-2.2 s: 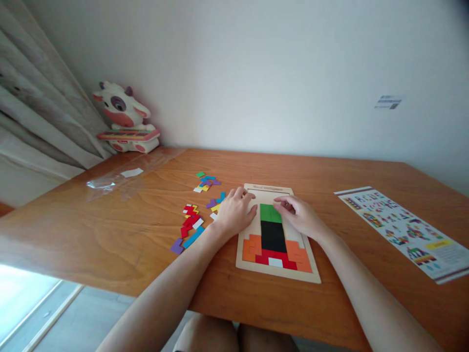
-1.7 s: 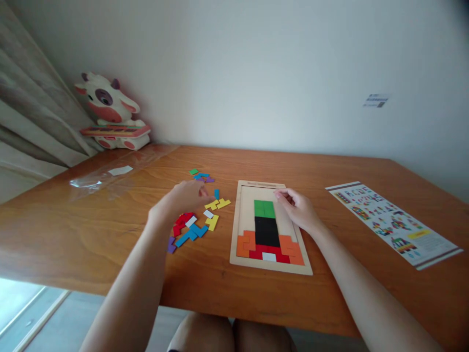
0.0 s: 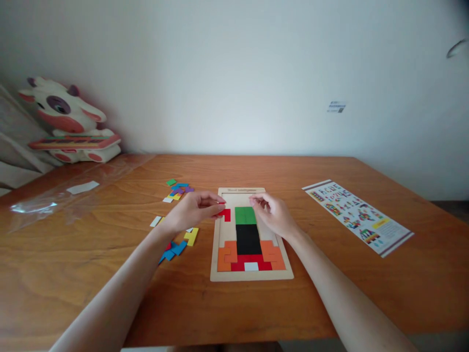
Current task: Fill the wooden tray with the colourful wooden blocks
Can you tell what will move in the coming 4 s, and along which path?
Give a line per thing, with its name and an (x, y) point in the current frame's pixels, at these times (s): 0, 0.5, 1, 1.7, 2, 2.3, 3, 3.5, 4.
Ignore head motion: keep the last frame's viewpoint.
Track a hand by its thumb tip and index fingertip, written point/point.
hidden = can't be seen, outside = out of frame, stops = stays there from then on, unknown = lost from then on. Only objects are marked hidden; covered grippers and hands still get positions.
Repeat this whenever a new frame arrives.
red Z-shaped block: (224, 214) (229, 206) (225, 216) (225, 240) stops
red Z-shaped block: (156, 242) (156, 242) (156, 242) (156, 242) (156, 242) (157, 243) (160, 245) (216, 220) (234, 224)
left hand: (226, 208)/(222, 205) (229, 213)/(223, 211) (223, 209)/(219, 211) (221, 221)/(222, 221) (221, 221)/(223, 221) (209, 211)/(210, 212) (164, 251)/(163, 241) (217, 220)/(216, 220) (228, 230)/(233, 229)
right hand: (251, 202)/(249, 202) (230, 203)/(228, 203) (229, 214)/(229, 213) (226, 236)/(224, 234) (228, 221)/(225, 222) (238, 207)/(234, 204) (245, 204)/(243, 199) (234, 207)/(230, 211) (233, 215)/(229, 218)

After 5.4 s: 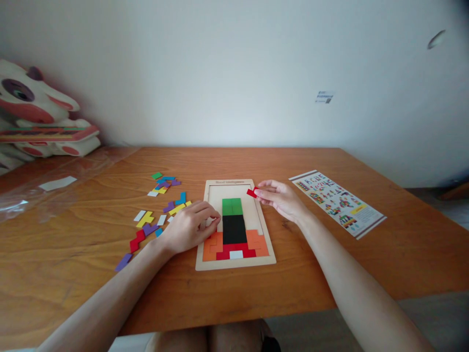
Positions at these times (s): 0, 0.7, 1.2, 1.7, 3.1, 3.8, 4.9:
red Z-shaped block: (253, 193) (255, 225) (255, 226) (255, 230) stops
left hand: (217, 220)/(219, 221) (217, 223)/(221, 224) (216, 223)/(220, 225) (215, 219)/(219, 220) (209, 215)/(220, 210) (192, 205)/(195, 203) (184, 201)/(178, 198)
right hand: (257, 193)/(258, 189) (249, 219)/(251, 218) (254, 230)/(250, 218) (251, 214)/(253, 219) (246, 206)/(246, 214) (252, 197)/(253, 203) (251, 199)/(250, 200)

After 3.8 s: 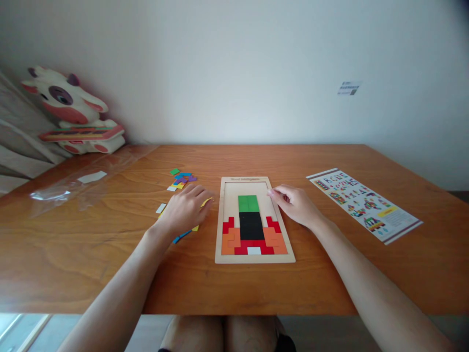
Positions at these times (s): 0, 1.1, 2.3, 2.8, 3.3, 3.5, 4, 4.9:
blue L-shaped block: hidden (193, 196) (231, 207) (239, 209) (237, 215) (238, 217) (238, 216) (237, 220)
left hand: (210, 199)/(213, 197) (201, 195)/(196, 193) (226, 209)/(233, 210) (235, 211)/(239, 207) (235, 206)/(236, 207) (237, 209)/(236, 211) (240, 217)/(241, 212) (234, 216)/(238, 215)
right hand: (270, 193)/(270, 200) (269, 196)/(267, 197) (267, 195)/(266, 197) (244, 210)/(240, 203) (252, 209)/(251, 206) (251, 224)/(251, 209) (254, 217)/(254, 210) (258, 209)/(255, 209)

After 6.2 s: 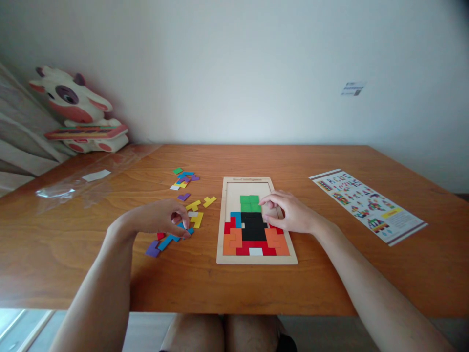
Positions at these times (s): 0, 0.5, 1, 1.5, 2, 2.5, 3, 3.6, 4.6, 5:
blue L-shaped block: (187, 229) (188, 228) (184, 227) (192, 216) (192, 214) (192, 210) (194, 209) (220, 195) (266, 201) (265, 209)
left hand: (188, 234)/(186, 230) (187, 234)/(189, 231) (186, 235)/(186, 221) (192, 221)/(192, 213) (190, 219)/(197, 207) (190, 216)/(198, 208) (192, 215)/(199, 206) (221, 198)/(220, 190) (242, 216)/(244, 212) (242, 225)/(249, 219)
right hand: (266, 217)/(261, 207) (267, 219)/(260, 207) (268, 211)/(261, 202) (267, 208)/(261, 201) (267, 206)/(262, 200) (267, 206)/(262, 201) (267, 206)/(262, 201) (263, 198)/(259, 196) (268, 196)/(266, 196) (267, 201)/(266, 203)

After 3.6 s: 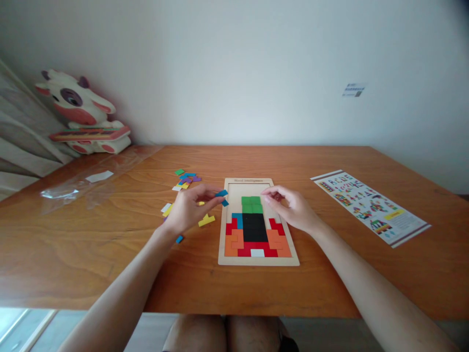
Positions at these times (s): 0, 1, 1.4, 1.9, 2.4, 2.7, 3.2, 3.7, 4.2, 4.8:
blue L-shaped block: (222, 197) (267, 202) (266, 210) (266, 212) (267, 219) stops
left hand: (222, 199)/(221, 192) (243, 217)/(246, 213) (243, 226)/(250, 220) (242, 225)/(250, 223) (242, 225)/(250, 222) (242, 225)/(249, 222) (241, 224)/(250, 222) (225, 206)/(233, 202) (189, 186)/(191, 179) (198, 186)/(196, 180)
right hand: (264, 199)/(261, 197) (269, 197)/(267, 197) (268, 203)/(268, 204) (268, 205)/(266, 206) (267, 213)/(265, 212) (266, 216)/(264, 214) (267, 212)/(264, 214) (267, 206)/(264, 208) stops

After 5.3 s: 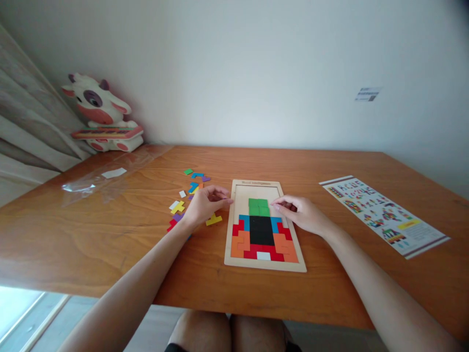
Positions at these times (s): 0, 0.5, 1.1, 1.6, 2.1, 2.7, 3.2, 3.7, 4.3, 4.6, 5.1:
small purple block: (222, 198) (235, 211) (223, 206) (215, 203) (215, 203) (215, 203) (215, 203) (215, 203) (215, 203) hidden hidden
blue L-shaped block: (198, 175) (198, 175) (198, 175) (198, 175) (196, 181) (190, 187) (188, 188) (191, 186) (227, 191) (234, 202) (236, 213)
left hand: (234, 201)/(228, 196) (241, 204)/(238, 206) (227, 198)/(225, 199) (206, 187)/(203, 177) (199, 187)/(198, 184) (189, 189)/(192, 188) (187, 191)/(186, 187) (193, 190)/(190, 189) (226, 193)/(229, 186) (237, 204)/(236, 198) (239, 206)/(237, 210)

